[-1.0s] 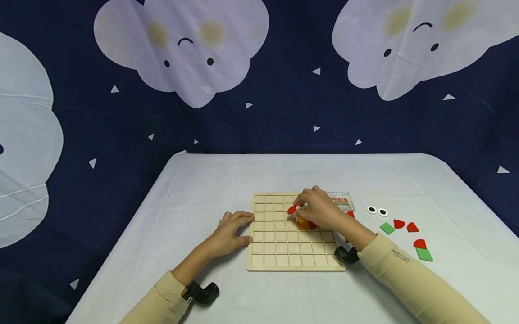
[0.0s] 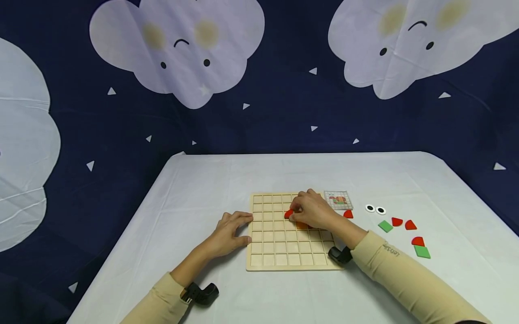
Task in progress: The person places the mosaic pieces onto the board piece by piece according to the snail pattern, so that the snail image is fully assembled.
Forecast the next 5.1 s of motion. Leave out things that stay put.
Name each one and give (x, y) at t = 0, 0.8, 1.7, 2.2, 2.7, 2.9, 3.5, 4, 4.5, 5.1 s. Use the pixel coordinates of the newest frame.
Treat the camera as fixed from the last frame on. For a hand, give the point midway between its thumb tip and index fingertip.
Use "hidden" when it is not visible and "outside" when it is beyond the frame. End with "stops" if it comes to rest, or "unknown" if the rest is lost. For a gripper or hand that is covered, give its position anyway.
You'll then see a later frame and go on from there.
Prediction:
red quarter-circle tile: (397, 221) (397, 221) (397, 221) (397, 222) (392, 221) (388, 221) (385, 217) (388, 220) stops
green square tile: (385, 226) (385, 226) (385, 226) (385, 226) (385, 226) (381, 225) (379, 225) stops
right hand: (291, 216) (298, 210) (387, 215) (402, 225) (398, 224) (392, 223) (389, 220) (392, 222) (385, 225) (392, 224)

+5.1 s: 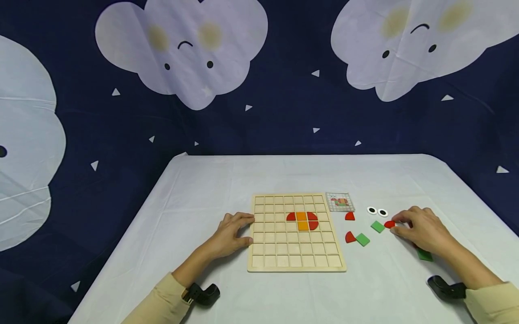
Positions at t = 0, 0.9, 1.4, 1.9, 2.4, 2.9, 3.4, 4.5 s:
red quarter-circle tile: (389, 224) (389, 225) (388, 226) (389, 222) (351, 209) (305, 214) (293, 221) (291, 224)
right hand: (394, 226) (393, 227) (389, 228) (394, 225) (357, 212) (309, 216) (297, 225) (295, 227)

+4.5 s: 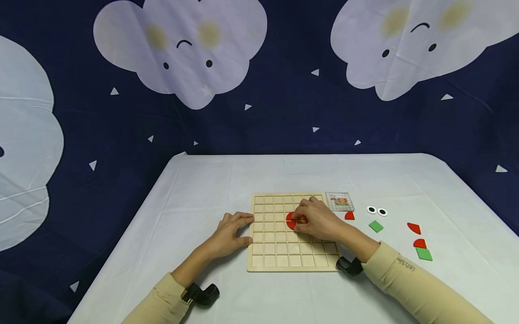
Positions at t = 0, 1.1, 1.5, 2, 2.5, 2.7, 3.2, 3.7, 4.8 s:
green square tile: (375, 226) (375, 226) (376, 226) (375, 227) (358, 223) (341, 225) (313, 230) (304, 233) (304, 236)
right hand: (294, 226) (374, 224) (377, 230) (377, 229) (359, 226) (342, 227) (313, 233) (305, 237) (310, 234)

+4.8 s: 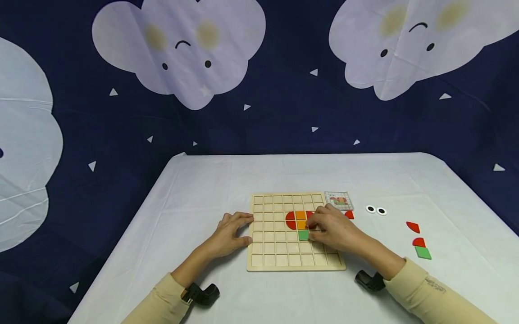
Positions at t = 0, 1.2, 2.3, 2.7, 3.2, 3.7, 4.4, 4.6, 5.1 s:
red quarter-circle tile: (418, 242) (418, 242) (417, 247) (412, 244) (404, 241) (340, 228) (315, 233) stops
green square tile: (423, 253) (423, 253) (431, 264) stops
right hand: (309, 233) (418, 232) (424, 249) (411, 247) (402, 244) (339, 231) (314, 236) stops

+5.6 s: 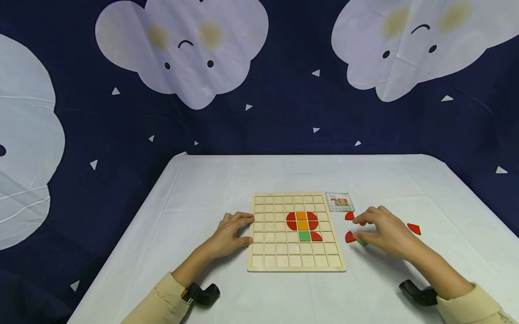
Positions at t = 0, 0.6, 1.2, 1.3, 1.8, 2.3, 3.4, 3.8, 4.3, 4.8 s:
green square tile: (436, 265) (436, 265) (436, 264) (434, 262) (384, 245) (322, 237) (292, 234) stops
right hand: (355, 230) (425, 257) (436, 266) (433, 265) (383, 249) (322, 240) (292, 238) (292, 239) (307, 231) (370, 224)

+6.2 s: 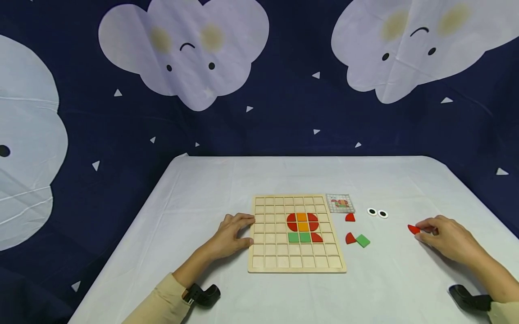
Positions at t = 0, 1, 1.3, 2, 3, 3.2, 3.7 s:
red quarter-circle tile: (414, 229) (329, 226) (298, 230) (281, 235) stops
right hand: (419, 232) (334, 229) (301, 233) (283, 238) (294, 235) (311, 233) (357, 237)

